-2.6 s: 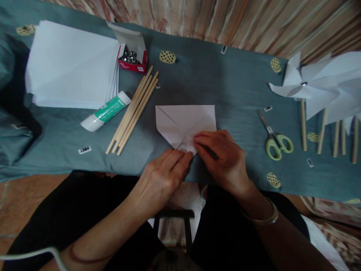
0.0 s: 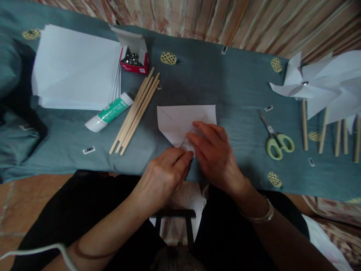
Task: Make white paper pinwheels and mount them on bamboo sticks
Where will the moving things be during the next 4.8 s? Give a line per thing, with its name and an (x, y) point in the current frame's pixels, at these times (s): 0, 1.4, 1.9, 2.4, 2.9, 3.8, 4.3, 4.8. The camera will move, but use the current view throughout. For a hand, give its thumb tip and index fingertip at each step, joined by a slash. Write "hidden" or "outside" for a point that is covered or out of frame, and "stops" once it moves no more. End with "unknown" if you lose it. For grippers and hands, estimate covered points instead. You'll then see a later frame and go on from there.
white paper pinwheel: (186, 129) (189, 146) (186, 144) (183, 144) (186, 146) (183, 146) stops
left hand: (189, 163)/(195, 155) (189, 174)/(190, 168) (187, 174)/(187, 169) (177, 175)/(179, 169) (183, 179)/(189, 168) (181, 176)/(186, 167) stops
right hand: (197, 144)/(185, 137) (223, 164)/(223, 164) (216, 159)/(207, 141) (210, 168)/(202, 153) (201, 174)/(194, 169) (192, 158)/(185, 155) (191, 158)/(182, 156) (191, 157)/(182, 152)

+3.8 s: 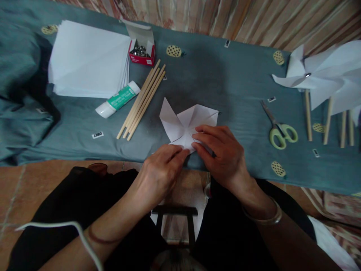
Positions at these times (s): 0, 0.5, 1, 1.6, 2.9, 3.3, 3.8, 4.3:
white paper pinwheel: (187, 130) (187, 130) (187, 129) (187, 129) (191, 133) (189, 134) (191, 134) (202, 139)
left hand: (185, 159)/(190, 152) (183, 158)/(190, 151) (183, 158)/(190, 151) (184, 159)/(190, 152) (175, 156)/(185, 144) (167, 141)/(176, 133) (200, 165)/(199, 156) (198, 167)/(201, 162)
right hand: (196, 142)/(189, 140) (195, 143)/(186, 142) (195, 142)/(186, 138) (194, 144)/(183, 136) (220, 119)/(212, 103) (224, 145)/(225, 129) (211, 135)/(213, 119) (223, 149)/(225, 136)

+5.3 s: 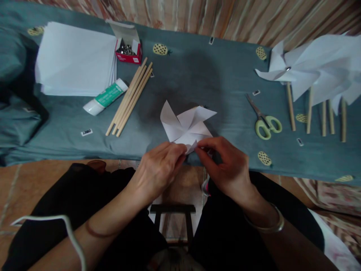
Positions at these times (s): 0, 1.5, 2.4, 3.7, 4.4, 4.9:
right hand: (198, 150)/(197, 149) (193, 149)/(188, 141) (197, 143)/(189, 136) (193, 143)/(184, 136) (190, 141)/(176, 131) (189, 141)/(175, 134)

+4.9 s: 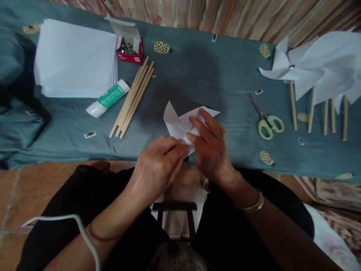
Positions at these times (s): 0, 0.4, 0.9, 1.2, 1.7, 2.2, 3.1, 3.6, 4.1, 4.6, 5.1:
white paper pinwheel: (187, 131) (186, 133) (186, 132) (186, 132) (185, 132) (185, 132) (189, 131) (196, 127) (192, 126) (197, 125) (193, 127)
left hand: (184, 152)/(189, 149) (161, 115)/(168, 113) (163, 113)/(170, 108) (163, 114)/(170, 112) (162, 115)/(170, 112) (159, 115)/(168, 113) (157, 117)/(165, 112) (163, 125)/(164, 113) (179, 125)/(186, 117) (187, 119)/(197, 132) (164, 98)/(175, 92)
right hand: (193, 142)/(179, 135) (198, 137)/(187, 137) (200, 133)/(190, 132) (203, 141)/(191, 133) (197, 148)/(184, 138) (190, 149)/(176, 135) (198, 143)/(187, 133) (228, 120)/(210, 119) (215, 121)/(214, 123) (210, 111)/(208, 114) (155, 81)/(154, 87)

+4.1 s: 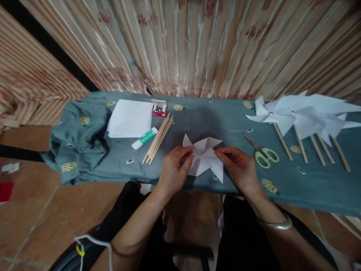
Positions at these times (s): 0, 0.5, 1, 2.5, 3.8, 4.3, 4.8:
silver thumbtack: hidden hidden hidden hidden (207, 153) (209, 156) (222, 153)
left hand: (192, 155)/(196, 150) (197, 152)/(204, 160) (184, 142)/(189, 139) (169, 140)/(164, 123) (206, 154)/(206, 152) (211, 157)/(208, 156) (196, 155)/(191, 147)
right hand: (217, 153)/(217, 154) (212, 146)/(212, 148) (177, 130)/(176, 132) (158, 108)/(155, 109) (207, 153)/(210, 149) (209, 158)/(210, 156) (222, 156)/(222, 155)

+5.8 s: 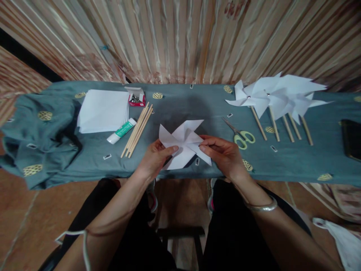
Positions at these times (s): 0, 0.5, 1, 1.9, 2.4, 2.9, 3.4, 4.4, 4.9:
silver thumbtack: (199, 145) (196, 147) (195, 145) (193, 146) stops
left hand: (182, 148)/(177, 139) (190, 146)/(185, 139) (195, 148)/(189, 139) (194, 149)/(190, 141) (193, 150)/(191, 140) (193, 149)/(191, 138) (194, 152)/(191, 139) (193, 150)/(189, 138) (192, 150)/(191, 143)
right hand: (199, 148)/(200, 146) (198, 149)/(196, 150) (198, 148)/(196, 149) (195, 149)/(195, 149) (196, 150)/(194, 149) (195, 150)/(194, 150) (195, 149)/(194, 149) (193, 148)/(209, 121) (193, 150)/(205, 124)

